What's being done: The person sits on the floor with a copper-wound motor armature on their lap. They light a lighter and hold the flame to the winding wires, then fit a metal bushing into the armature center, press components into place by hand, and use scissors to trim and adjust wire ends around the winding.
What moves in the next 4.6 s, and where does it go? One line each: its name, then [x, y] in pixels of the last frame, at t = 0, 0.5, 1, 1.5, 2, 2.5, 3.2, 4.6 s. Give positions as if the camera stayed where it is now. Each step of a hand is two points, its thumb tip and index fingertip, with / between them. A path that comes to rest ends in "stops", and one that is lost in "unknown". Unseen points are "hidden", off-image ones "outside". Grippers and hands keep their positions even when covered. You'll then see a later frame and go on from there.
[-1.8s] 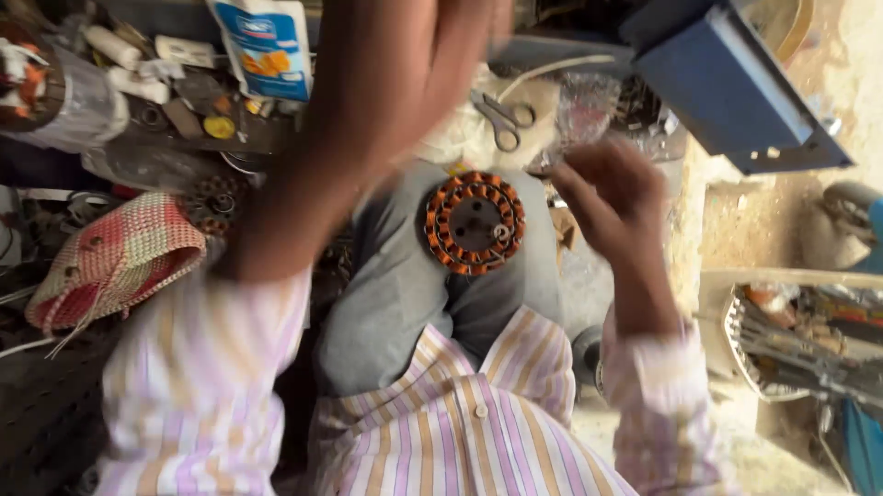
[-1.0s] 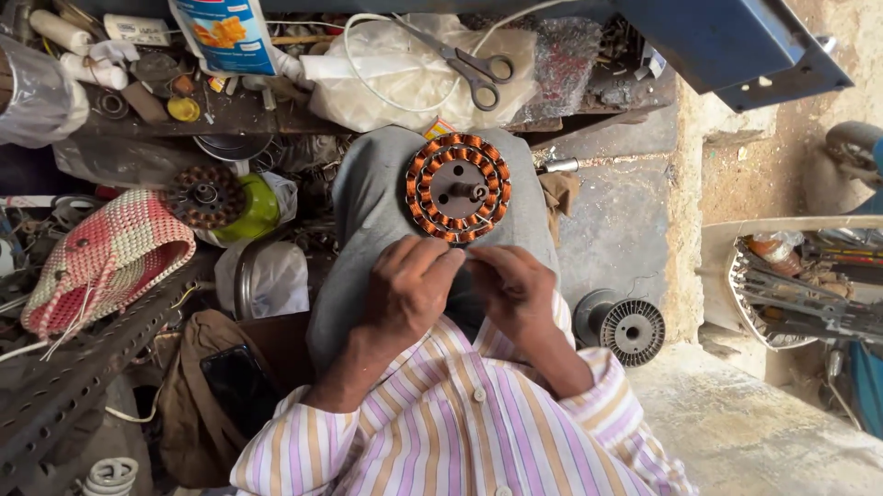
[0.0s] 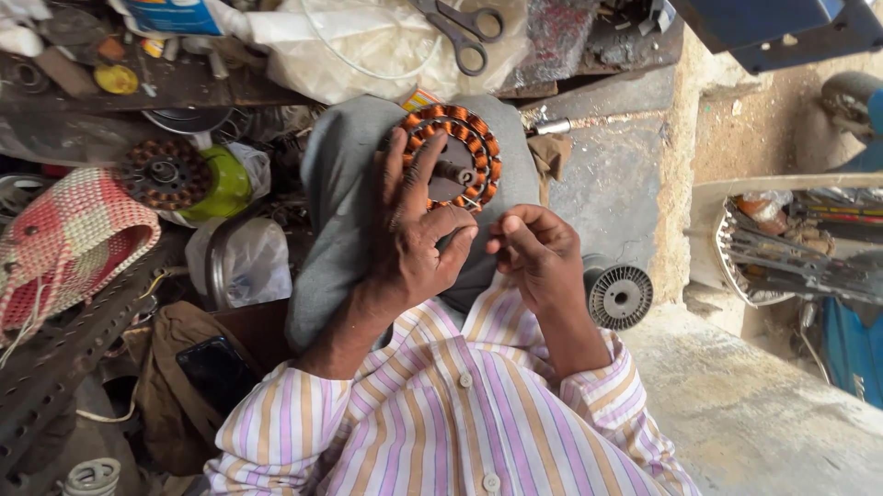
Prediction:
left hand: [471, 228]/[466, 224] [471, 230]/[465, 226] [474, 227]/[461, 225] [470, 220]/[464, 207] [475, 225]/[471, 218] [468, 217]/[458, 215] [467, 218]/[458, 216] [445, 221]/[448, 202]
right hand: [510, 220]/[505, 217] [508, 214]/[497, 204] [503, 216]/[493, 204] [497, 219]/[496, 210] [492, 222]/[494, 214] [493, 216]/[502, 204] [486, 222]/[493, 210] [461, 214]/[463, 212]

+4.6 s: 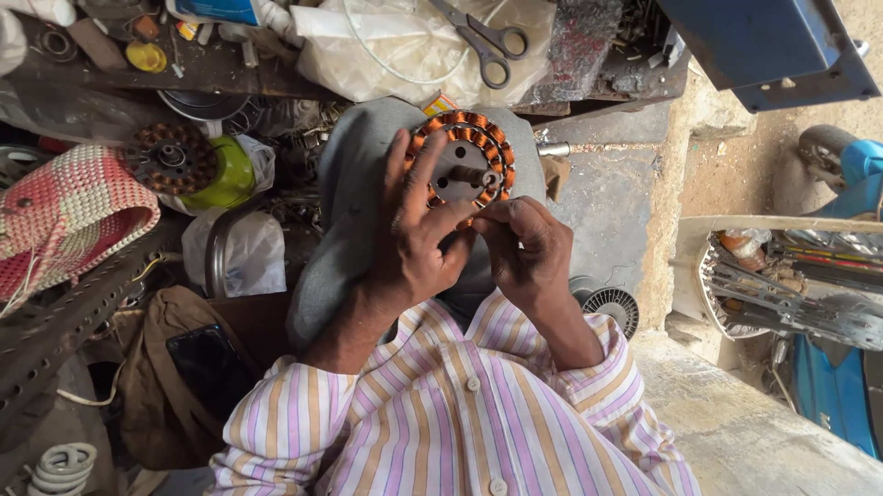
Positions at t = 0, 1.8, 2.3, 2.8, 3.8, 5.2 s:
copper-wound motor armature: [459, 167] [488, 172] [488, 172] [488, 172] [476, 160] [461, 163]
left hand: [462, 225]/[469, 206] outside [454, 269]/[448, 263] [446, 222]/[452, 214] [480, 236]/[469, 231] [462, 224]/[456, 224]
right hand: [480, 219]/[483, 216] [528, 260]/[535, 250] [482, 285]/[482, 275] [488, 242]/[491, 232] [508, 225]/[507, 218] [482, 229]/[486, 221]

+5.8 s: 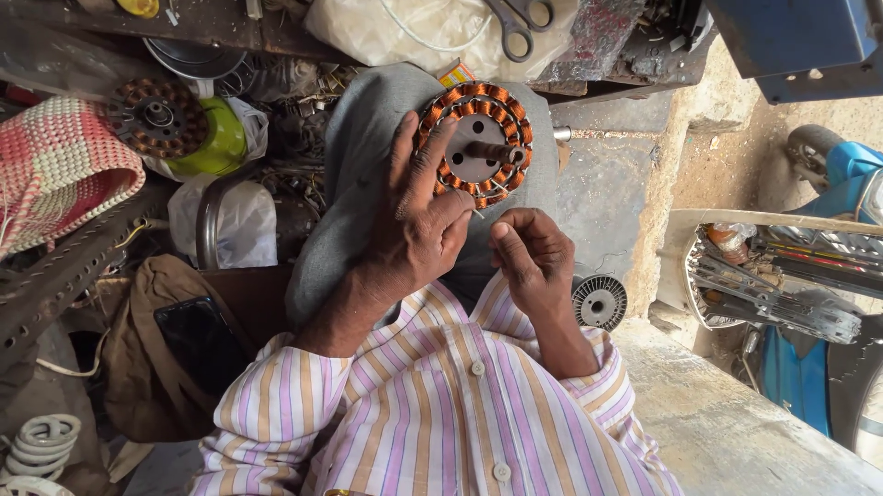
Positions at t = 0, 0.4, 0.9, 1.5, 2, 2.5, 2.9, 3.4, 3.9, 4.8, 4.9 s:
thin green insulated wire: hidden hidden hidden hidden hidden hidden outside hidden [504, 299] [491, 360] [492, 364]
left hand: [468, 211]/[467, 203] [468, 211]/[467, 211] [470, 210]/[459, 209] [472, 219]/[473, 221] [475, 198]/[477, 188] [399, 164]/[394, 139] [363, 140]/[344, 101] outside [473, 348]/[489, 333] [499, 373]/[497, 360] [491, 380]/[486, 372]
right hand: [500, 227]/[498, 227] [480, 228]/[479, 229] [487, 225]/[487, 226] [500, 204]/[502, 179] [494, 200]/[506, 187] [485, 171]/[501, 131] [487, 135]/[491, 109] [582, 158]/[591, 144] [538, 294]/[538, 279] [522, 365]/[531, 366] [525, 367]/[533, 368]

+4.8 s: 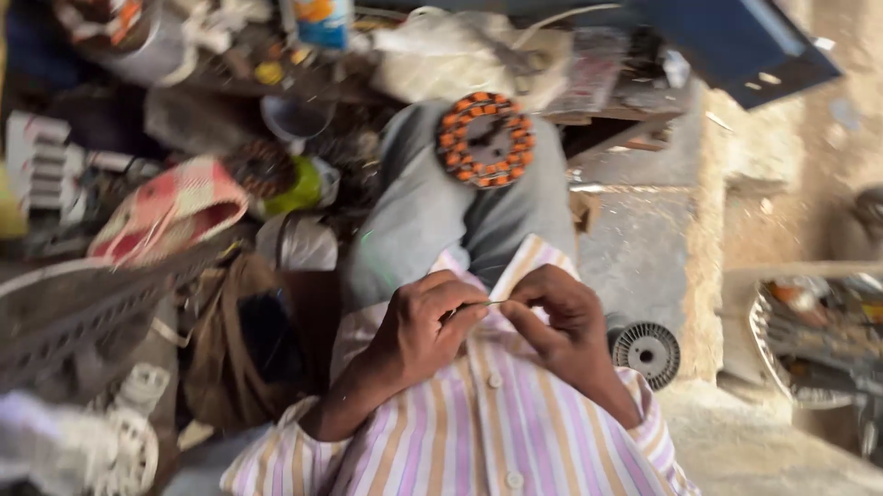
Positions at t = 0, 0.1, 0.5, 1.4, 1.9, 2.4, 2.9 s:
copper-wound motor armature: [484, 139] [484, 139] [484, 139] [484, 139] [484, 139] [416, 159] [432, 156]
thin green insulated wire: [476, 304] [476, 305] [333, 271] [255, 257] [295, 229] [340, 199] [391, 165]
left hand: [479, 306]/[477, 295] [471, 309]/[466, 302] [448, 303]/[442, 295] [253, 254]/[254, 243] [436, 261]/[440, 253] [411, 144]/[398, 137] [411, 147]/[402, 148]
right hand: [503, 310]/[511, 310] [506, 312]/[512, 313] [460, 293]/[461, 282] [457, 293]/[462, 277] [516, 284]/[520, 273] [554, 296]/[558, 292] [547, 249]/[555, 242]

